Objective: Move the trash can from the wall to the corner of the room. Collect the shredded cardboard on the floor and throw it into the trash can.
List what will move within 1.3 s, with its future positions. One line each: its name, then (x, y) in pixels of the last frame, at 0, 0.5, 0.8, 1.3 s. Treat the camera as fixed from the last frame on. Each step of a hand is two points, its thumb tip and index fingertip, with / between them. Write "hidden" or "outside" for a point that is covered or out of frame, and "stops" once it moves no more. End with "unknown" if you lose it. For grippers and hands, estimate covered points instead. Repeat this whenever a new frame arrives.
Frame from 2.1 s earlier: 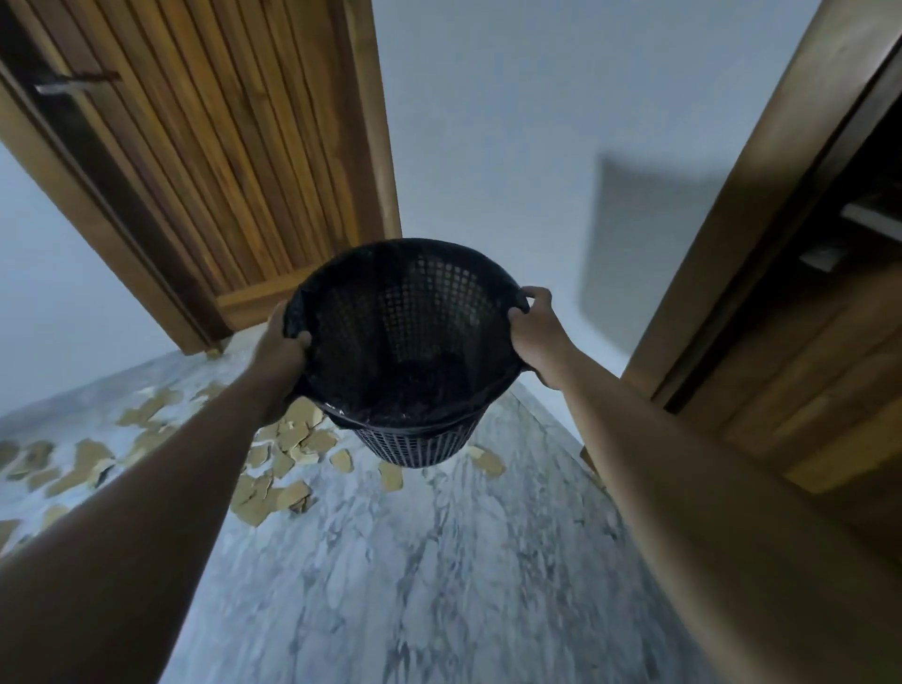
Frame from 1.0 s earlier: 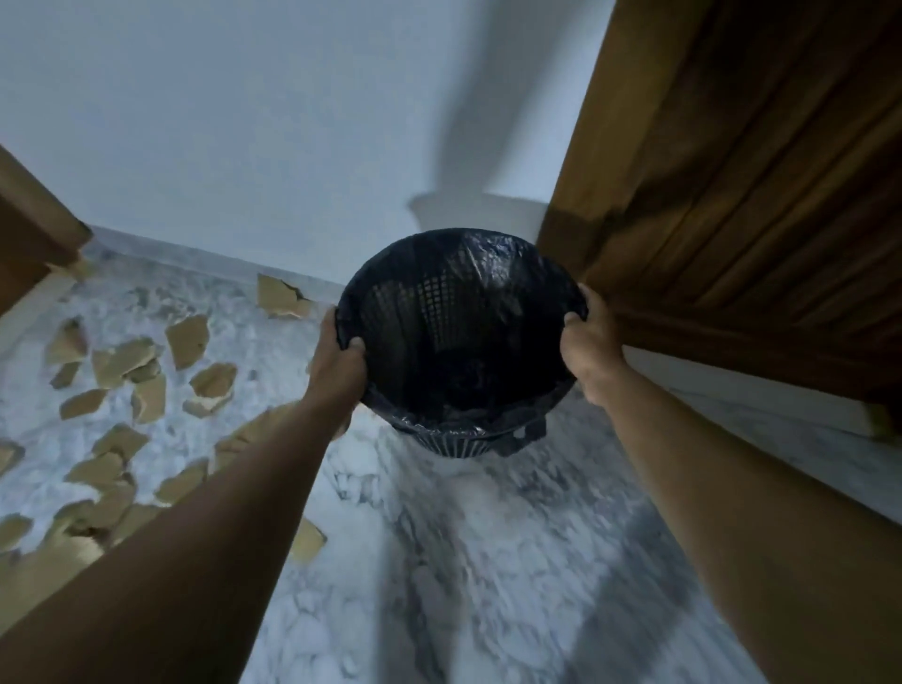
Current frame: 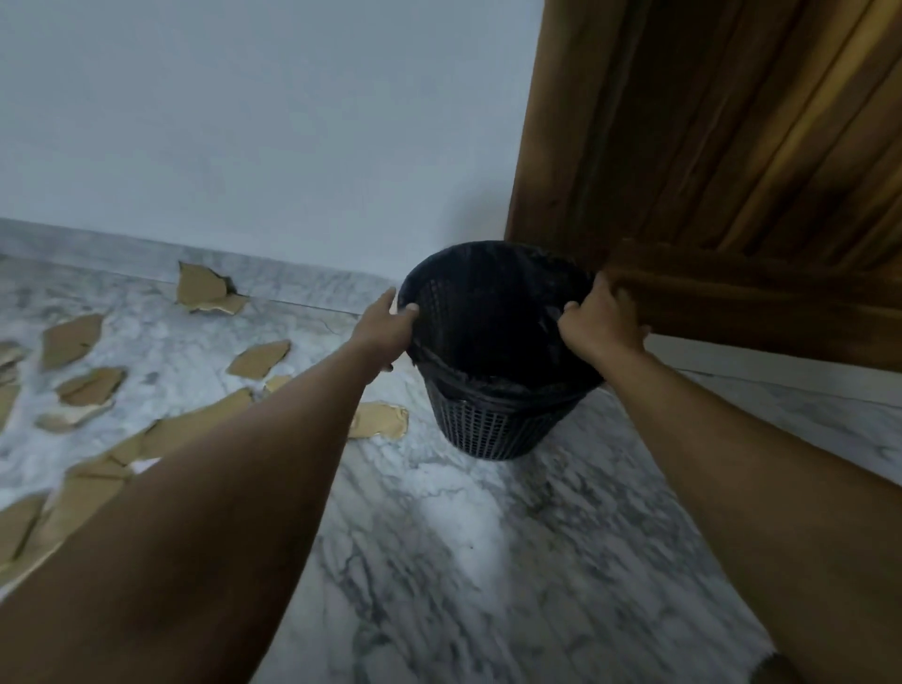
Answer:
black mesh trash can with liner: (499, 347) (548, 334) (548, 334) hidden
left hand: (415, 302)/(399, 286) (197, 400)/(180, 385) (146, 485)/(90, 461) (163, 511)/(103, 470)
right hand: (573, 301)/(605, 273) (307, 339)/(317, 302) (294, 424)/(342, 387) (205, 409)/(224, 373)

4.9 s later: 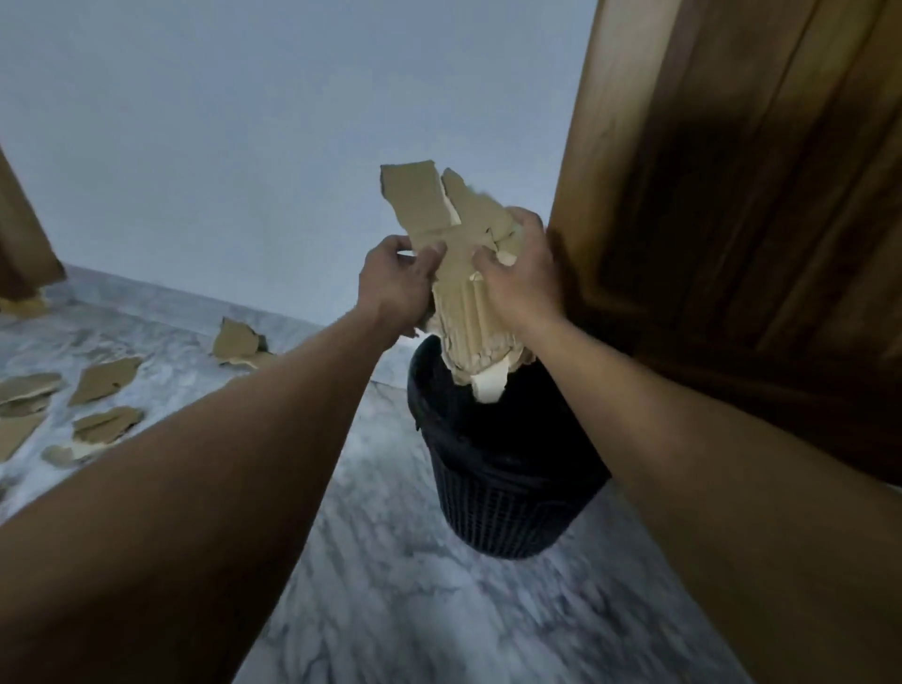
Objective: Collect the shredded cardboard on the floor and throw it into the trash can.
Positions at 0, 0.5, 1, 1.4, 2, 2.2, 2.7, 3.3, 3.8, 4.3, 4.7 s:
bunch of torn cardboard pieces: (458, 275) (527, 424) stops
bunch of torn cardboard pieces: outside outside outside outside outside outside outside outside outside outside (100, 418)
left hand: (438, 242)/(424, 255) (465, 351)/(472, 336) (197, 453)/(197, 446) outside outside outside outside outside outside outside (55, 406)/(24, 394)
right hand: (479, 248)/(504, 214) (566, 321)/(564, 309) (320, 376)/(341, 341) (120, 620)/(162, 550) outside outside outside outside outside outside (108, 390)/(130, 330)

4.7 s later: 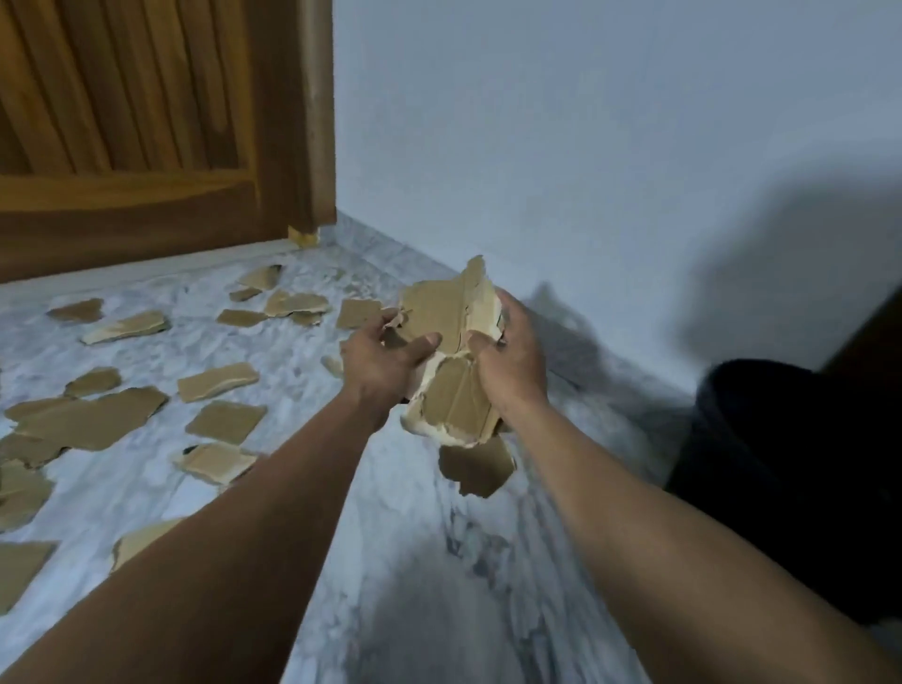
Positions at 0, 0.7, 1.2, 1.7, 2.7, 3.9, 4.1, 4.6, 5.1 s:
bunch of torn cardboard pieces: (451, 353) (880, 382) (828, 509) stops
bunch of torn cardboard pieces: hidden hidden hidden (266, 495) (275, 409) (323, 325) (317, 326) (282, 332) (286, 339)
left hand: (441, 335)/(409, 316) (867, 366)/(809, 322) (722, 359)/(711, 344) (416, 503)/(394, 480) (318, 424)/(261, 406) (330, 337)/(298, 342) (321, 331)/(276, 314) (291, 324)/(250, 319) (271, 336)/(231, 334)
right hand: (467, 332)/(491, 287) outside (834, 353)/(838, 331) (558, 438)/(565, 414) (370, 416)/(357, 384) (350, 336)/(352, 327) (336, 314)/(357, 308) (279, 297)/(300, 297) (306, 333)/(314, 320)

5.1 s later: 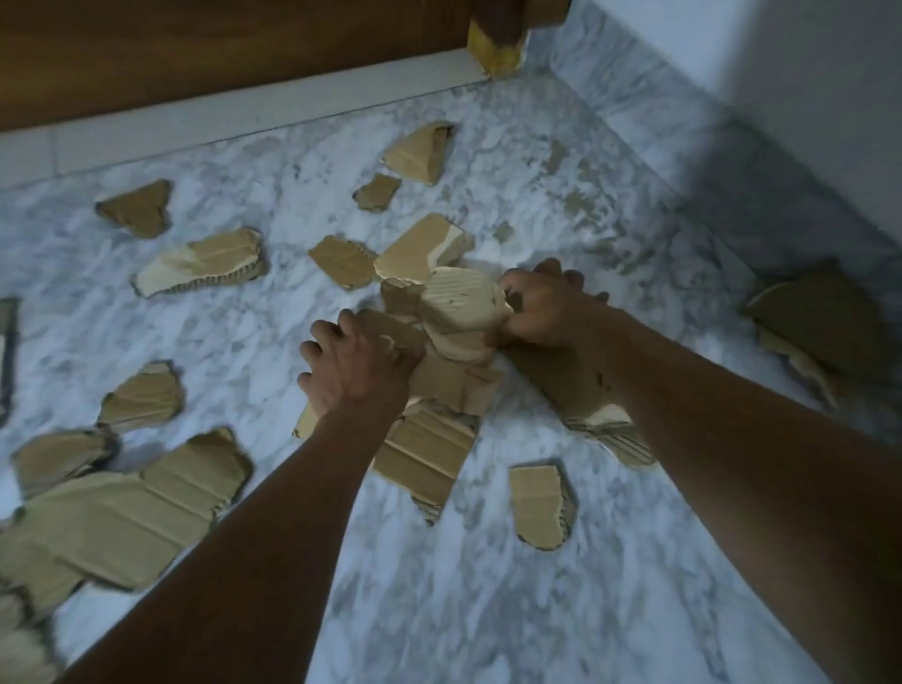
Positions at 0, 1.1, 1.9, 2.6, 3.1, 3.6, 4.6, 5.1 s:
bunch of torn cardboard pieces: (448, 360) (478, 449) hidden hidden hidden hidden hidden hidden
bunch of torn cardboard pieces: (822, 327) (822, 327) (822, 327) (822, 327) (822, 327) (822, 327) (803, 326) (641, 285)
left hand: (421, 344)/(351, 323) (501, 462)/(415, 405) unknown
right hand: (484, 337)/(499, 294) (500, 390)/(543, 383) unknown

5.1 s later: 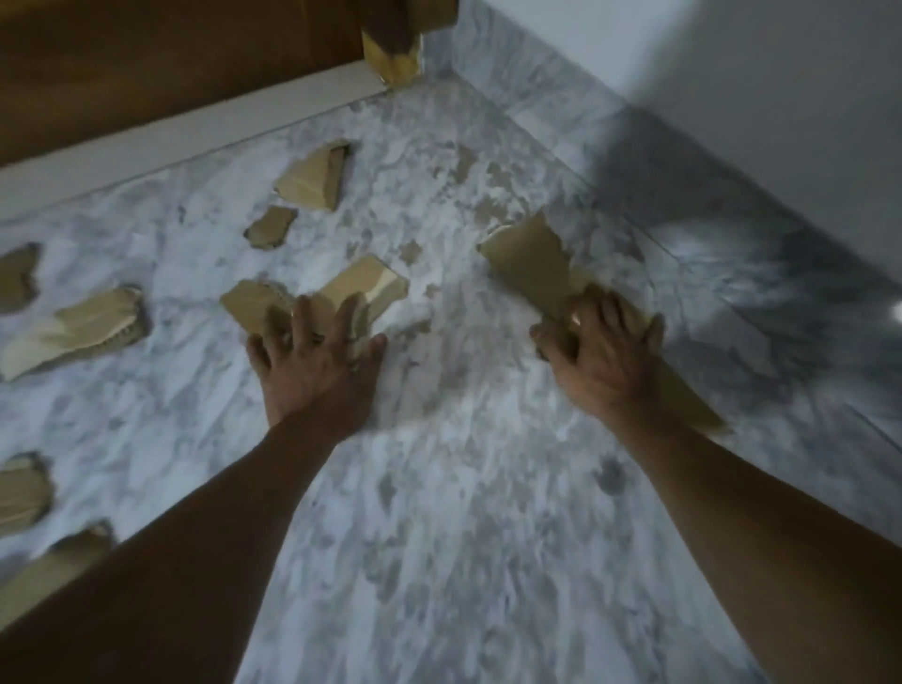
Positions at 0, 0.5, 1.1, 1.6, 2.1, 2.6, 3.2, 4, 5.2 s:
bunch of torn cardboard pieces: (557, 289) (342, 313) (287, 291) (331, 323) (419, 435) (457, 498) (472, 530) (485, 566) outside
left hand: (379, 335)/(350, 298) (281, 368)/(252, 326) (281, 336)/(235, 304) (302, 332)/(266, 301) (399, 439)/(314, 375) (440, 472)/(364, 417) (459, 523)/(372, 473) (503, 655)/(415, 541) unknown
right hand: (536, 335)/(564, 317) (357, 326)/(370, 312) (221, 202)/(239, 159) (302, 306)/(320, 264) (415, 401)/(461, 303) (456, 545)/(484, 392) (508, 541)/(544, 433) (482, 533)/(550, 484) unknown

